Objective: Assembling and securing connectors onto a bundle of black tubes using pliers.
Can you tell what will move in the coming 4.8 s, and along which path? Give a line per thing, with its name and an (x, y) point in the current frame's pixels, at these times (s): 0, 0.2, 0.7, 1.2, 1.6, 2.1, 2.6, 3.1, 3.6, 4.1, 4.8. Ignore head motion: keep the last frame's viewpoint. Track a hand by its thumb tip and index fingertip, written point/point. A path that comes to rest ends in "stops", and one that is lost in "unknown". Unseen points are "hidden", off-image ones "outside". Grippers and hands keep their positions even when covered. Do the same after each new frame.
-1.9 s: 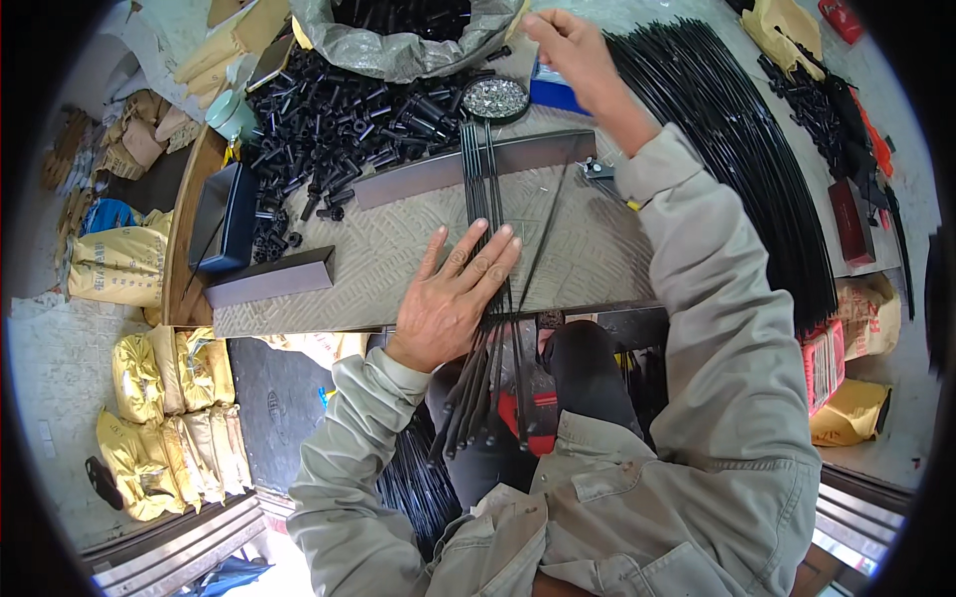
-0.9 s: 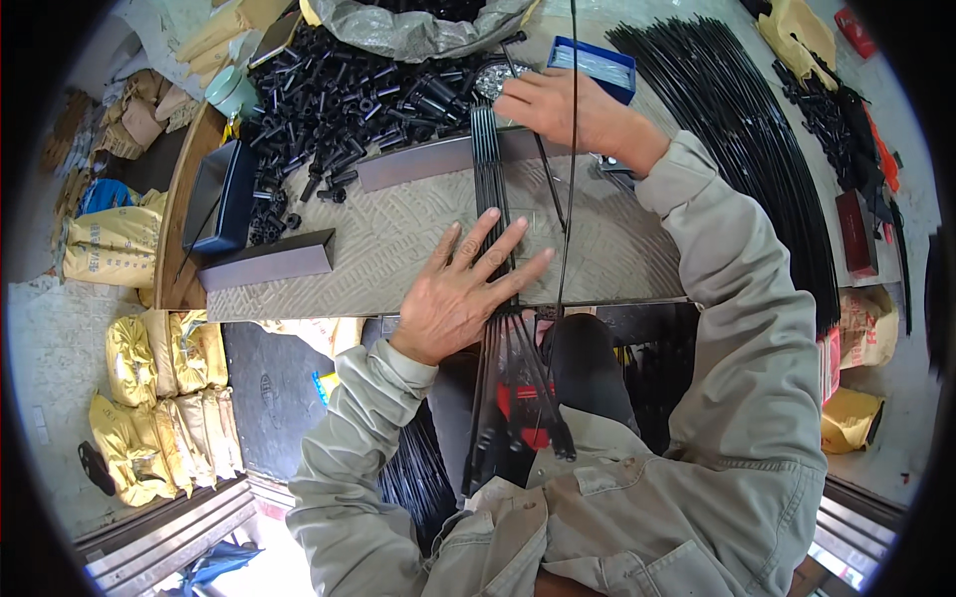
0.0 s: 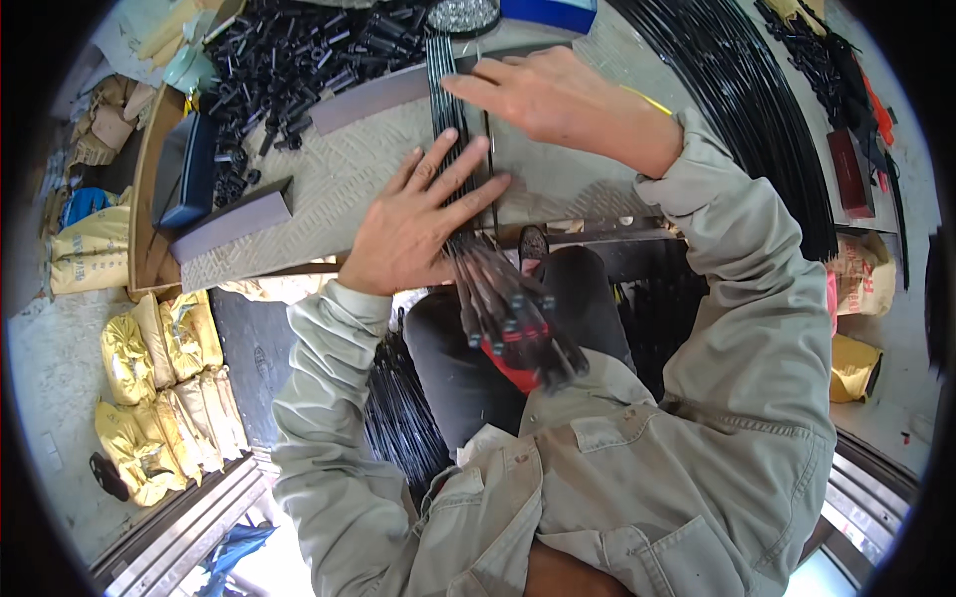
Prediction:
bundle of thin black rods: (471, 231) (469, 219) (472, 210) (460, 211) (463, 215) (462, 219) (461, 226) (463, 225) (464, 222) (468, 223) (470, 249)
left hand: (482, 251)/(506, 175) (486, 262)/(504, 181) (489, 256)/(496, 170) (490, 245)/(486, 163) (486, 237)/(483, 155) (455, 220)/(478, 156) (443, 210)/(478, 158) (446, 208)/(472, 152) (487, 238)/(474, 148) (486, 234)/(476, 145) (501, 262)/(483, 166)
right hand: (505, 92)/(459, 70) (494, 48)/(491, 38) (451, 35)/(463, 46) outside outside (491, 28)/(480, 25) (498, 36)/(486, 35) (491, 33)/(477, 32) (475, 36)/(469, 35) (476, 27)/(470, 23) outside

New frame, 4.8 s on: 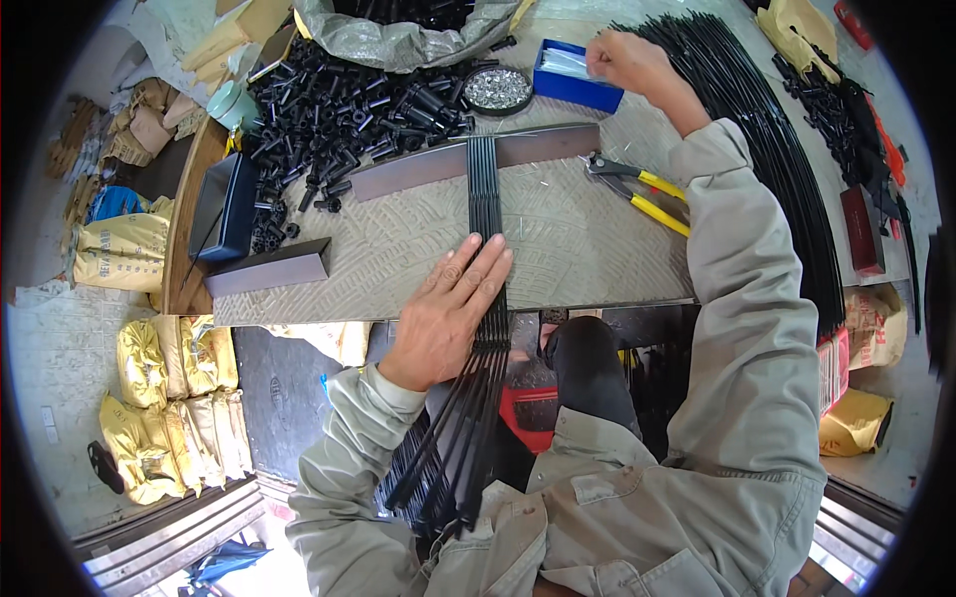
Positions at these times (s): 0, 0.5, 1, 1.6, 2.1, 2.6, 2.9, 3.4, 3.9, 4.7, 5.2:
bundle of thin black rods: (491, 325) (494, 327) (494, 329) (493, 331) (492, 331) (492, 327) (491, 325) (498, 298) (499, 273) (495, 270) (488, 302)
thin silver wire: hidden hidden hidden hidden (476, 128) (467, 127) (461, 127) (468, 112) (460, 115) (463, 116) (453, 152)
thin silver wire: hidden (483, 136) (477, 135) (472, 137) (469, 138) (467, 137) (466, 133) (470, 119) hidden hidden hidden
right hand: (596, 63)/(598, 62) (536, 123)/(516, 121) (530, 122)/(515, 122) (521, 119)/(499, 117) (515, 122)/(503, 120) (505, 121)/(493, 120) (512, 110)/(513, 108) (589, 53)/(589, 53) (540, 100)/(538, 98) (591, 41)/(587, 42) (625, 81)/(610, 78)

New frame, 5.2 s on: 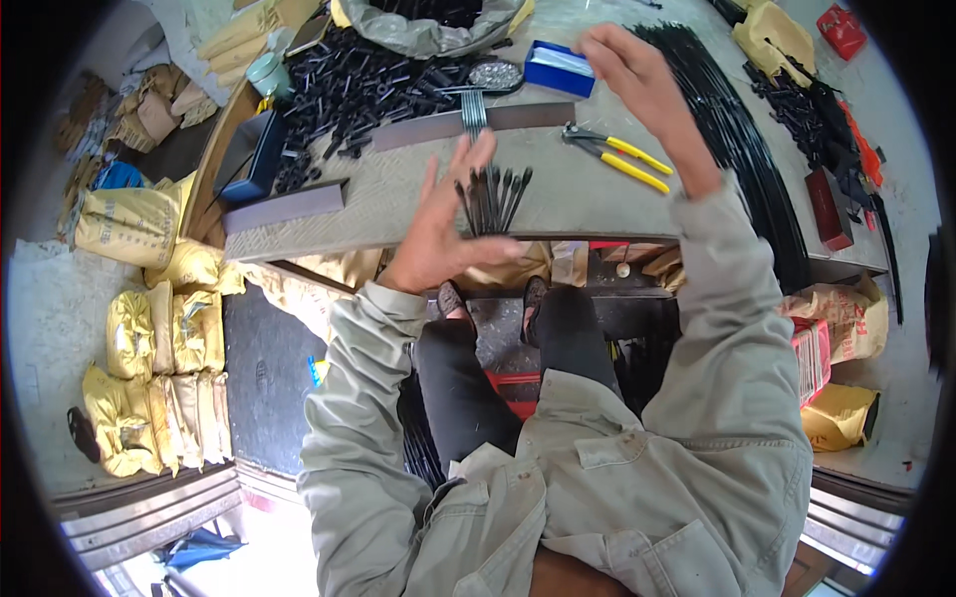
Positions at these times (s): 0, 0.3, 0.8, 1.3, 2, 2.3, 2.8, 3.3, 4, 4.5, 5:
bundle of thin black rods: (487, 201) (501, 212) (509, 214) (509, 210) (496, 221) (491, 224) (490, 203) (598, 321) (504, 323) (506, 402) (502, 365)
thin silver wire: (471, 88) (491, 98) (511, 99) (509, 93) (482, 86) (477, 89) (470, 93) hidden hidden hidden (473, 294)
thin silver wire: hidden hidden hidden hidden hidden hidden hidden hidden hidden (488, 382) (482, 301)
thin silver wire: hidden (536, 160) (533, 143) (528, 159) (513, 172) (501, 172) hidden hidden hidden hidden hidden
left hand: (511, 232)/(495, 145) (518, 179)/(527, 120) (515, 167)/(530, 131) (529, 186)/(543, 146) (529, 224)/(529, 162) (524, 222)/(521, 170) (505, 251)/(516, 193) (504, 314)/(473, 274) (527, 391)/(535, 372) (500, 392)/(534, 394) (493, 303)/(512, 304)
right hand: (590, 54)/(581, 53) (594, 163)/(581, 143) (582, 164)/(555, 137) (582, 157)/(579, 139) (573, 170)/(564, 153) (545, 178)/(530, 148) (578, 276)/(555, 254) (766, 425)/(772, 405) (522, 396)/(509, 389) (541, 366)/(502, 351) (451, 79)/(462, 72)

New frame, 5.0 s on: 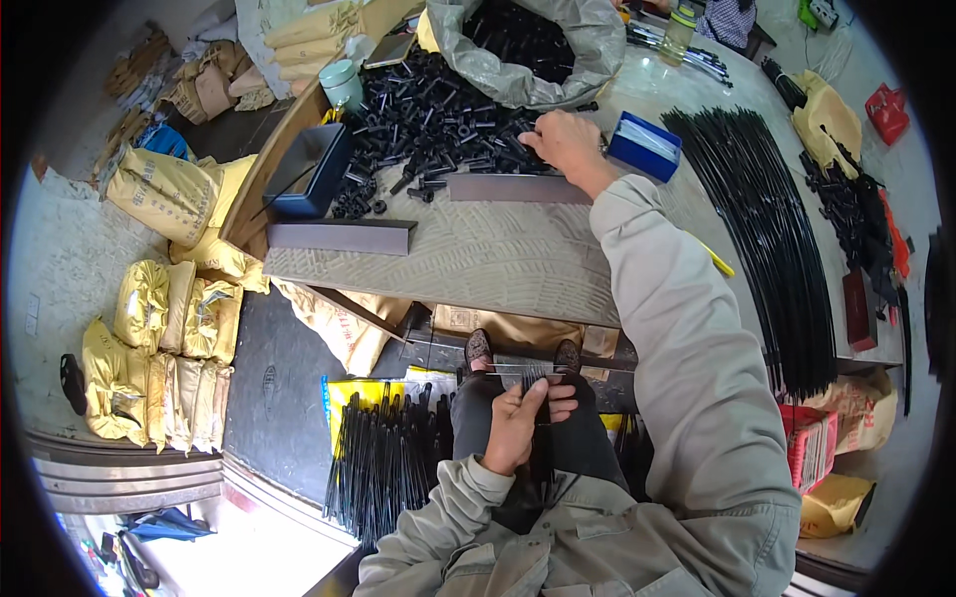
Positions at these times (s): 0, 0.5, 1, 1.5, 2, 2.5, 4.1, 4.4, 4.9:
bundle of thin black rods: (539, 440) (532, 439) (530, 475) (564, 509) (578, 520) (573, 528) stops
thin silver wire: (523, 366) (535, 373) (548, 382) (562, 391) (590, 424) (578, 423) (561, 424) (566, 425) (558, 423)
thin silver wire: (530, 375) (549, 383) (570, 393) (592, 402) (593, 433) (586, 430) (563, 432) stops
short black plastic connector: hidden hidden (464, 198) (571, 368) (576, 407) (568, 420) (532, 421) stops
long black plastic connector: hidden (469, 141) (504, 191) (612, 351) (617, 377) (608, 390) (602, 447) (592, 457) (588, 450)
left hand: (542, 380)/(559, 381) (538, 378)/(554, 381) (529, 382)/(546, 392) (551, 405)/(565, 407) (579, 448)/(571, 424) (575, 446)/(564, 424) (529, 444)/(522, 427) (534, 444)/(531, 418) (525, 448)/(528, 421)
right hand: (533, 135)/(544, 129) (449, 152)/(451, 151) (459, 215)/(452, 198) (575, 361)/(560, 347) (581, 394)/(567, 384) (570, 408)/(561, 396) (558, 454)/(557, 450) (556, 451)/(555, 437) (556, 450)/(550, 440)

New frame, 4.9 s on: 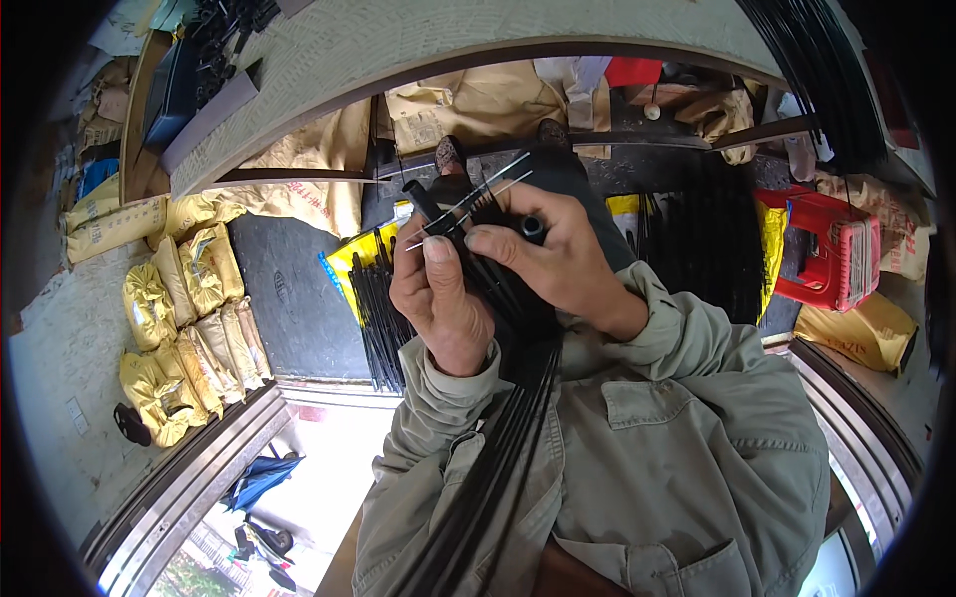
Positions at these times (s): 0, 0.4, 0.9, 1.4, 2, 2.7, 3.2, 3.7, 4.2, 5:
bundle of thin black rods: (533, 346) (541, 349) (527, 361) (514, 374) (510, 370) (511, 372) (515, 369) (509, 366) (518, 362) (417, 278)
thin silver wire: (471, 196) (468, 211) (509, 208) (495, 215) (477, 208) (471, 207) (469, 211) (450, 209) (427, 230) (466, 215)
thin silver wire: (475, 207) (464, 226) (498, 213) (536, 198) (522, 193) (507, 197) (510, 196) (467, 214) (439, 235) (474, 228)
short black plastic connector: (427, 207) (431, 214) (489, 199) hidden hidden hidden hidden hidden hidden hidden
long black plastic connector: (532, 227) (530, 227) (597, 77) (450, 161) (423, 171) (418, 166) (420, 174) (389, 196) (356, 224) (372, 189)
left hand: (426, 244)/(431, 206) (437, 255)/(436, 210) (479, 234)/(477, 193) (489, 237)/(481, 210) (474, 230)/(462, 188) (470, 227)/(454, 187) (463, 232)/(448, 196) (414, 257)/(419, 214) (382, 282)/(399, 217) (362, 332)/(373, 241)
right hand: (474, 235)/(471, 223) (480, 247)/(475, 236) (609, 9)/(550, 8) (447, 176)/(401, 124) (437, 187)/(369, 121) (438, 172)/(367, 128) (436, 193)/(374, 128) (445, 256)/(457, 182) (437, 268)/(437, 262) (434, 284)/(428, 264)

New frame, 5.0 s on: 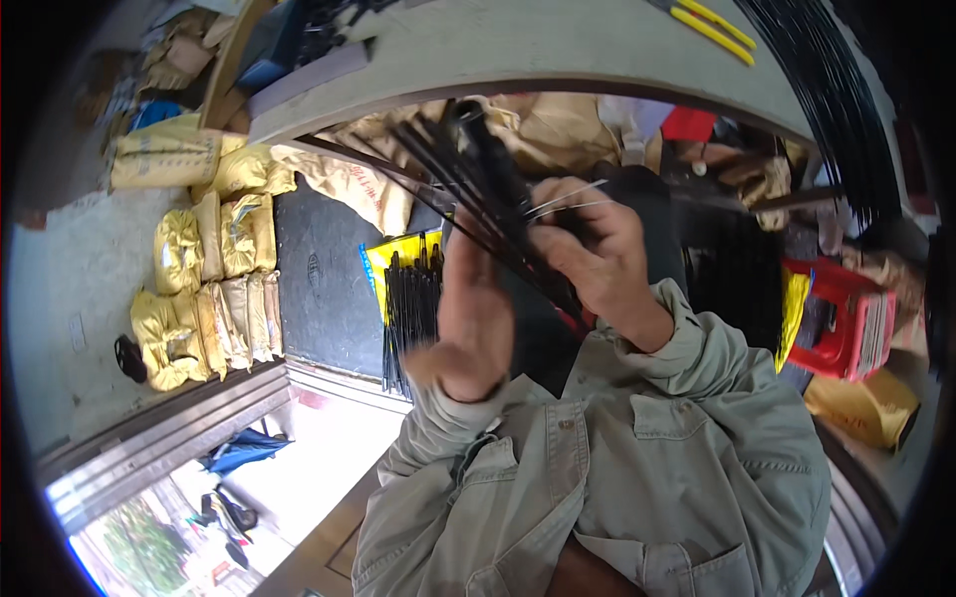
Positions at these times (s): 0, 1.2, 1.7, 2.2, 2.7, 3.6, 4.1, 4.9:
bundle of thin black rods: (508, 239) (414, 307) (417, 304) (417, 317) (410, 336) (486, 272) (550, 311) (511, 335)
thin silver wire: (560, 196) (451, 269) (448, 268) (456, 289) (465, 311) hidden hidden (560, 299)
thin silver wire: (565, 207) (461, 269) (464, 285) (466, 300) (468, 316) hidden hidden (561, 305)
long black plastic connector: (488, 157) (385, 261) (390, 263) (395, 279) (398, 312) (493, 249) (566, 296) (524, 313)
yellow-handled pliers: (707, 25) (707, 25) (707, 25) (707, 25) (707, 25) (707, 25) (700, 7) (660, 237)
left hand: (458, 265)/(477, 199) (417, 290)/(407, 258) (413, 303)/(423, 263) (412, 310)/(427, 266) (420, 336)/(448, 289) (536, 257)/(516, 246) (576, 292)/(562, 277) (563, 295)/(547, 292)
right hand: (523, 246)/(518, 231) (454, 298)/(461, 281) (454, 296)/(459, 276) (461, 300)/(466, 279) (465, 324)/(486, 302) (673, 45)/(682, 36) (698, 23)/(715, 18) (569, 305)/(574, 294)

